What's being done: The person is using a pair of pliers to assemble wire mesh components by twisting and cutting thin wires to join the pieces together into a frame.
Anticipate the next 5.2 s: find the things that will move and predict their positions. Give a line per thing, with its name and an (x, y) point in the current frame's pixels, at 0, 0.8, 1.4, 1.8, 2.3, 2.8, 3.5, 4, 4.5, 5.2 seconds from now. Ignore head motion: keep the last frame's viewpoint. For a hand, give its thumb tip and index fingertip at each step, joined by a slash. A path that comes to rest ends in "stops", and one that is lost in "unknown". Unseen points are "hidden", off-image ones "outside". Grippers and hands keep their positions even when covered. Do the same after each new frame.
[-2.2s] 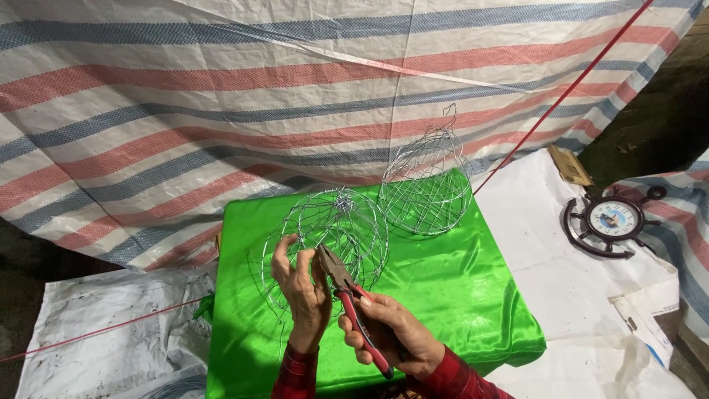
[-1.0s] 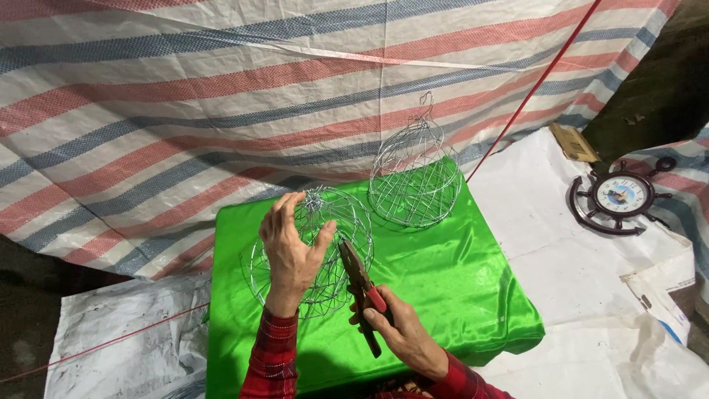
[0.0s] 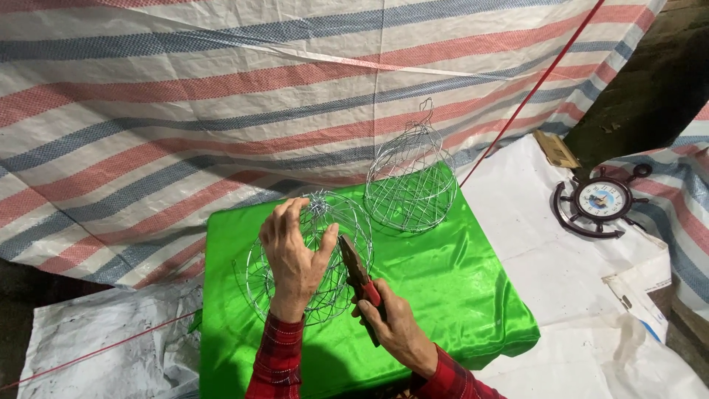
red-handled pliers: (362, 285) (379, 293) (375, 290) (372, 285) (374, 287) (381, 292) (372, 275) (377, 277) (380, 292) (378, 279)
left hand: (332, 225)/(306, 204) (333, 227)/(307, 205) (341, 214)/(296, 197) (338, 212)/(290, 192) (339, 214)/(294, 195) (341, 217)/(306, 202) (339, 216)/(308, 208) (342, 218)/(306, 206) (327, 256)/(290, 235) (324, 258)/(292, 234)
right hand: (360, 304)/(359, 297) (385, 312)/(373, 306) (379, 303)/(366, 300) (375, 299)/(368, 300) (378, 301)/(367, 300) (387, 305)/(375, 307) (373, 291)/(366, 288) (383, 295)/(371, 287) (385, 310)/(371, 301) (381, 287)/(379, 297)

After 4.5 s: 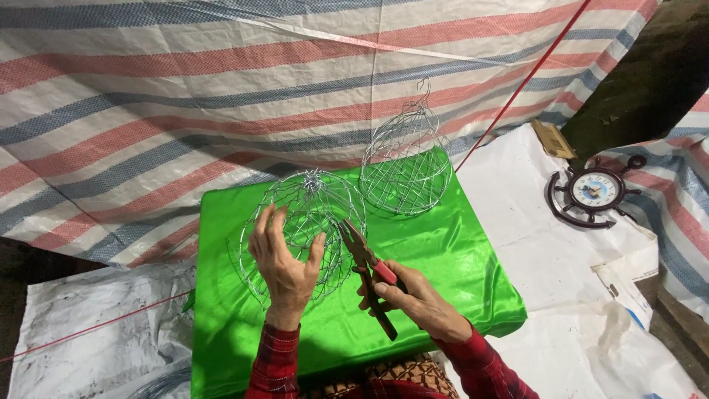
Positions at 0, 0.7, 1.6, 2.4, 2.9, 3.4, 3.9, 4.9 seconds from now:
red-handled pliers: (371, 267) (369, 255) (363, 271) (341, 260) (336, 259) (345, 254) (347, 255) (322, 293)
left hand: (320, 232)/(284, 210) (317, 235)/(285, 210) (311, 241)/(305, 237) (314, 240)/(308, 245) (311, 244)/(311, 248) (313, 243)/(311, 246) (312, 242)/(309, 248) (327, 320)/(331, 283)
right hand: (376, 285)/(362, 276) (372, 262)/(370, 272) (373, 285)/(359, 283) (350, 274)/(340, 274) (348, 269)/(330, 267) (360, 252)/(344, 262) (365, 251)/(341, 259) (327, 308)/(330, 301)

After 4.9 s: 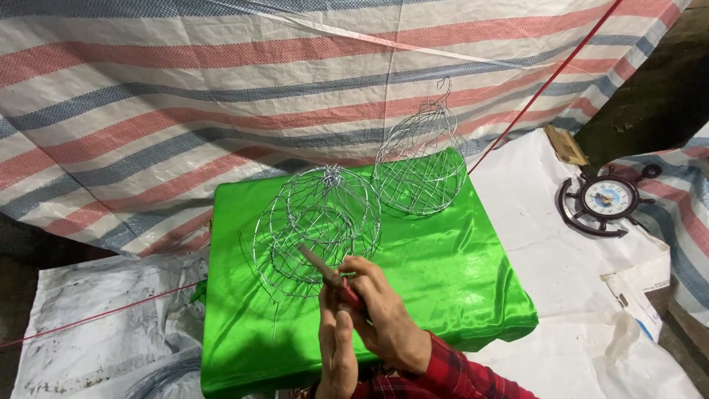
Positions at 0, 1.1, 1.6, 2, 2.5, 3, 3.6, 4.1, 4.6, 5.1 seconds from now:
red-handled pliers: (339, 286) (328, 298) (329, 279) (332, 273) (319, 269) (314, 269) (313, 273) (314, 273) (310, 277) (310, 282)
unfinished wire mesh cage: (318, 229) (312, 229) (314, 229) (317, 229) (313, 228) (308, 226) stops
left hand: (344, 313)/(346, 277) (341, 310)/(358, 292) (339, 289)/(357, 275) (342, 281)/(355, 268) (328, 274)/(341, 264) (323, 274)/(336, 262) (320, 278)/(336, 266) (321, 279)/(335, 267) (317, 282)/(332, 270) (317, 289)/(332, 278)
right hand: (345, 300)/(347, 295) (327, 201)/(331, 163) (333, 200)/(333, 168) (336, 201)/(335, 166) (328, 197)/(331, 165) (325, 198)/(328, 166) (319, 200)/(326, 164) stops

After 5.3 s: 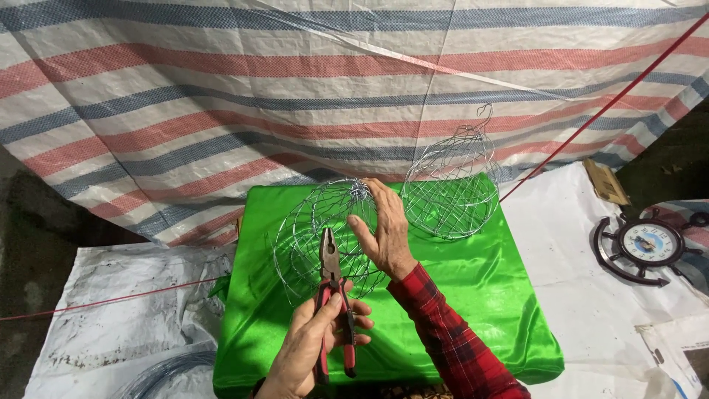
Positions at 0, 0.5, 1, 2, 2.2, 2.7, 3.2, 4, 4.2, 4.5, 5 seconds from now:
red-handled pliers: (332, 288) (340, 277) (342, 274) (339, 274) (338, 273) (336, 270) (327, 304) (344, 295) (341, 295) (339, 292) (337, 284)
left hand: (339, 296)/(354, 286) (347, 284)/(360, 279) (347, 279)/(362, 275) (345, 277)/(364, 270) (346, 278)/(359, 274) (349, 279)/(355, 292) (330, 311)/(347, 300) (348, 302)/(364, 292) (345, 300)/(361, 293) (344, 298)/(358, 291) (342, 291)/(357, 283)

